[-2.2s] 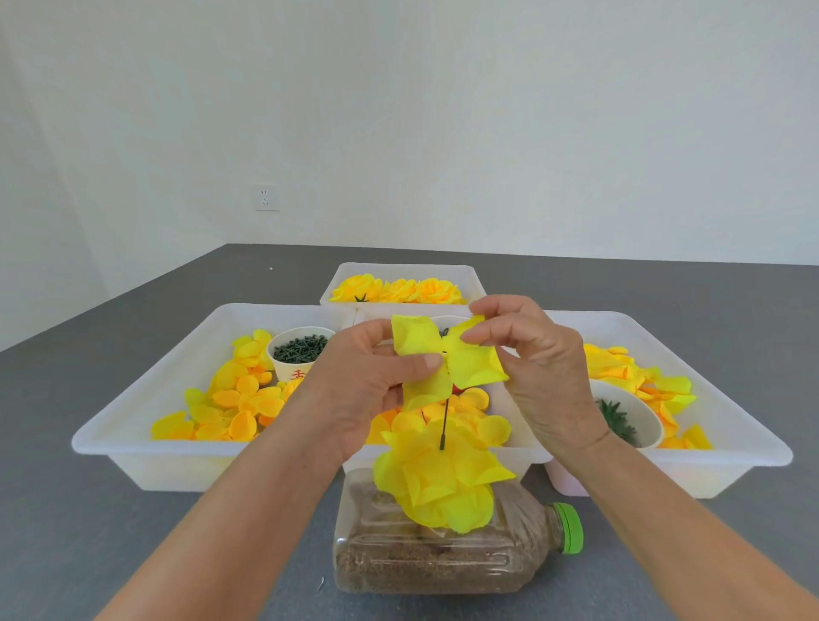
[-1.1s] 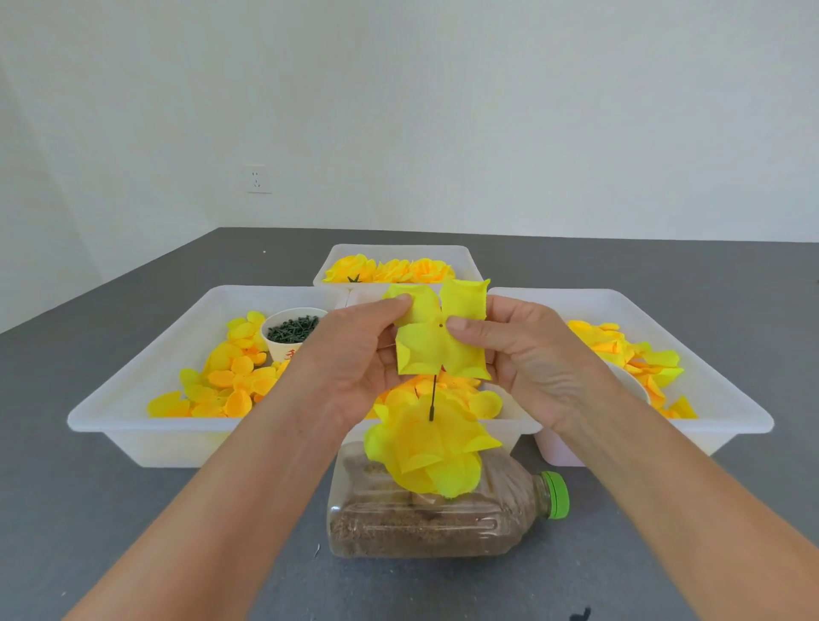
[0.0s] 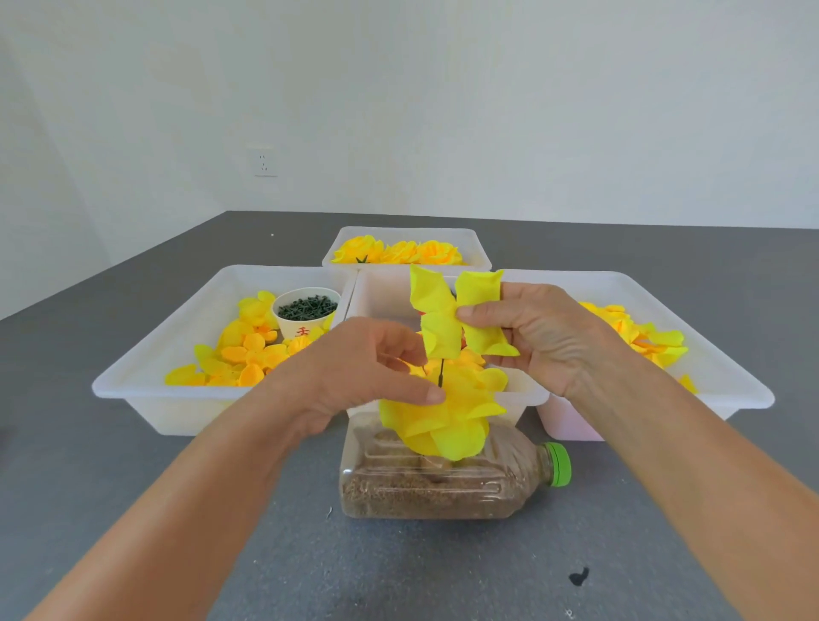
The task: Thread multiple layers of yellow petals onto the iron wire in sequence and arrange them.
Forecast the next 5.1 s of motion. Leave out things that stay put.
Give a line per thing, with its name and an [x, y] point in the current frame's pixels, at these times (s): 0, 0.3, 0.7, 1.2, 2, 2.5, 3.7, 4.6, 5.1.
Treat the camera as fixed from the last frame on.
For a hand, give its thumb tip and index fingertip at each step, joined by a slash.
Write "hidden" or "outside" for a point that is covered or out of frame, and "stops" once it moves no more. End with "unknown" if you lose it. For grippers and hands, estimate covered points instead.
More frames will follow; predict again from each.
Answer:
yellow four-lobed petal layer: [459, 311] [450, 318] [444, 322] [445, 324] [445, 329] [445, 336] [445, 357] [442, 373] [440, 386]
left hand: [446, 404]/[441, 362] [454, 307]/[445, 315] [441, 317]/[440, 314] [444, 324]/[444, 322] [446, 325]/[449, 322] [447, 338]/[450, 324] [433, 340]/[423, 353] [437, 382]/[434, 374] [434, 387]/[427, 382]
right hand: [450, 315]/[444, 297] [441, 324]/[434, 307] [442, 323]/[442, 313] [442, 325]/[441, 313] [439, 331]/[438, 323] [442, 335]/[437, 323] [440, 358]/[445, 346] [439, 377]/[454, 363] [439, 393]/[447, 373]

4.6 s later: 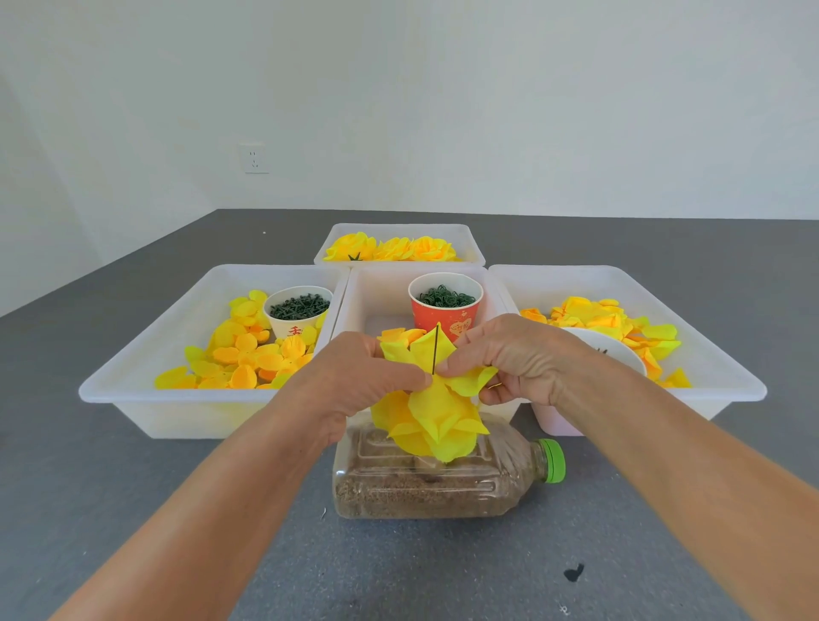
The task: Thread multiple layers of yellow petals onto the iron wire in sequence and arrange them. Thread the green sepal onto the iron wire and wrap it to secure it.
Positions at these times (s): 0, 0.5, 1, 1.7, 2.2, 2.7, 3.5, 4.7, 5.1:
yellow four-lobed petal layer: [435, 373] [433, 385] [432, 386] [433, 400] [430, 406] [432, 407] hidden hidden hidden
left hand: [429, 381]/[427, 373] [427, 387]/[420, 382] [427, 389]/[416, 389] [435, 390]/[433, 381] [435, 398]/[434, 391] [442, 391]/[434, 383] stops
right hand: [432, 376]/[446, 362] [432, 392]/[440, 372] [432, 390]/[442, 369] [428, 392]/[432, 384] [428, 394]/[431, 395] [432, 394]/[439, 391] [559, 362]/[574, 366] [575, 334]/[564, 339] [586, 347]/[573, 347]

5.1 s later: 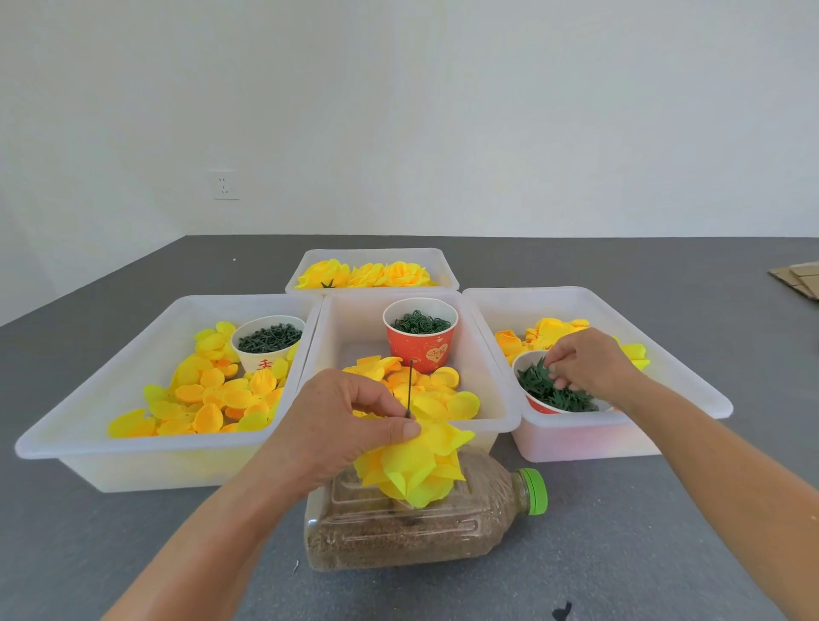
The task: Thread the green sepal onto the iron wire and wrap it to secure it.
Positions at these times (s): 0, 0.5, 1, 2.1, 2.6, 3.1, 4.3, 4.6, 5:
green star-shaped sepal: hidden hidden [538, 351] [417, 338] [409, 366] stops
left hand: [420, 430]/[410, 423] [421, 428]/[410, 424] [427, 427]/[417, 403] [402, 331]/[410, 329] [393, 361]/[398, 356] [394, 371]/[397, 365] [409, 359]/[402, 356] [408, 358]/[404, 348] [404, 356]/[404, 344]
right hand: [561, 370]/[548, 371] [552, 375]/[546, 384] [551, 359]/[548, 354] [417, 343]/[410, 332] [410, 387]/[408, 348] [414, 385]/[411, 360] [412, 373]/[403, 359] [405, 370]/[406, 358] [406, 367]/[402, 356]

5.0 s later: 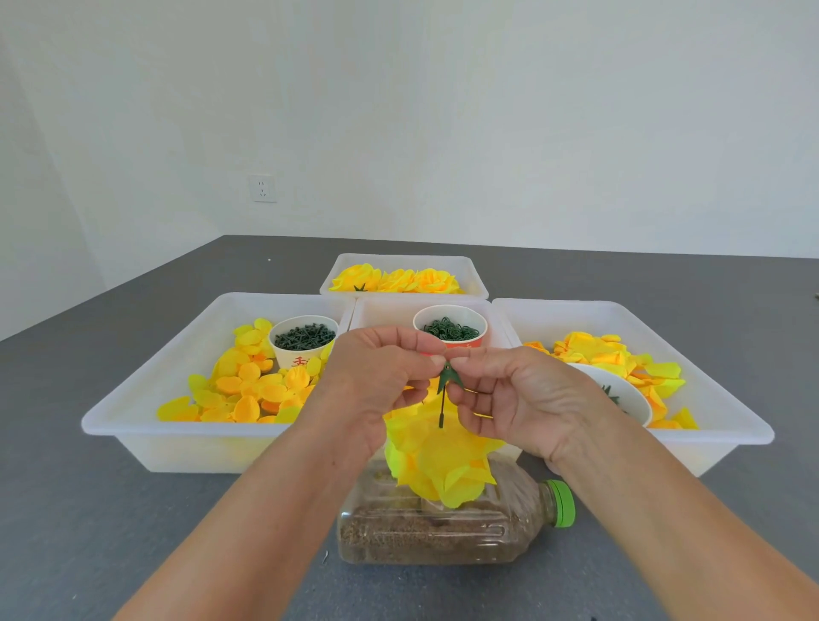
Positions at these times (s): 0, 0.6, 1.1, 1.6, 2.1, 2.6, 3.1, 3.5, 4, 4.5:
green star-shaped sepal: [448, 375] [448, 375] [446, 396] [442, 418] [440, 422] [440, 427] [443, 433] stops
left hand: [442, 361]/[443, 349] [440, 376]/[463, 364] [439, 393]/[446, 376] [432, 409]/[435, 388] [436, 409]/[439, 398] [431, 424]/[440, 404] [434, 430]/[431, 409] [437, 424]/[441, 411] [444, 444]/[448, 424] [440, 442]/[438, 423]
right hand: [443, 371]/[439, 361] [443, 371]/[441, 369] [443, 389]/[440, 379] [439, 408]/[437, 402] [438, 422]/[437, 410] [439, 431]/[432, 418] [445, 433]/[438, 424] [435, 436]/[433, 431] [430, 436]/[440, 434] [429, 434]/[439, 437]

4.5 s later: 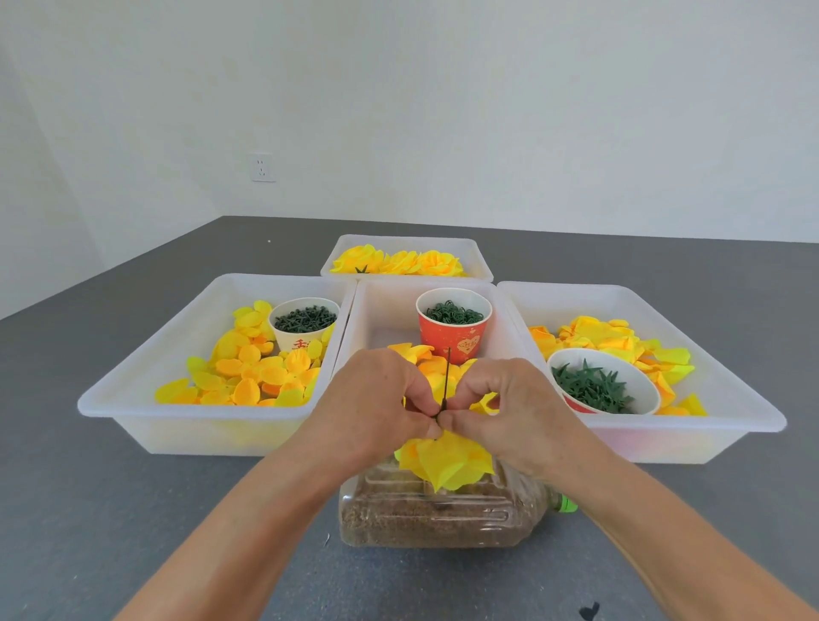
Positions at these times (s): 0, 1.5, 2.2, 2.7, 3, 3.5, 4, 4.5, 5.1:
left hand: [444, 427]/[442, 407] [465, 391]/[450, 402] [430, 414]/[445, 408] [433, 410]/[435, 403] [431, 406]/[428, 393] [449, 430]/[445, 413] [452, 411]/[446, 402] [453, 383]/[456, 389] [457, 384]/[458, 388]

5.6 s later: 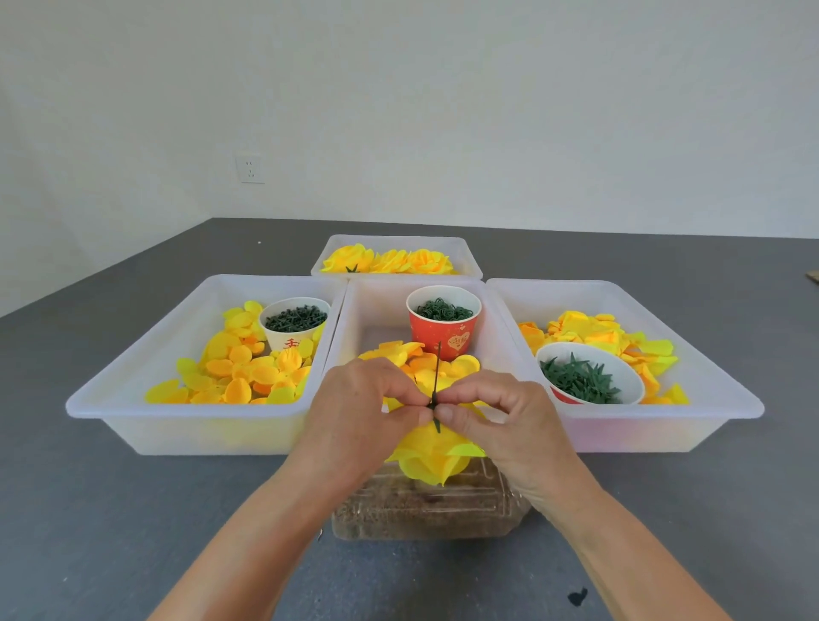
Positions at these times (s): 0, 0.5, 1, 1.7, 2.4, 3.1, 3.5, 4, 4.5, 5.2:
layered yellow fabric flower: [435, 442] [435, 442] [435, 442] [435, 442] [428, 417] [437, 412] [436, 408] [434, 410] [434, 381] [436, 336]
green star-shaped sepal: [434, 411] [434, 412] [429, 415] [428, 416] [430, 395] [442, 388] [444, 382] [439, 387] [441, 354] [443, 310]
left hand: [434, 407]/[433, 400] [430, 407]/[429, 411] [449, 371]/[447, 373] [450, 373]/[449, 379] [440, 466]/[425, 447] [436, 434]/[418, 430] [443, 443]/[432, 440] [443, 442]/[432, 436] [449, 448]/[432, 436] [448, 448]/[430, 431]
right hand: [432, 410]/[432, 403] [428, 409]/[434, 408] [418, 407]/[424, 406] [419, 409]/[430, 415] [421, 380]/[427, 385] [433, 375]/[438, 381] [433, 366]/[440, 373] [431, 369]/[436, 376] [429, 334]/[436, 341] [437, 288]/[441, 297]

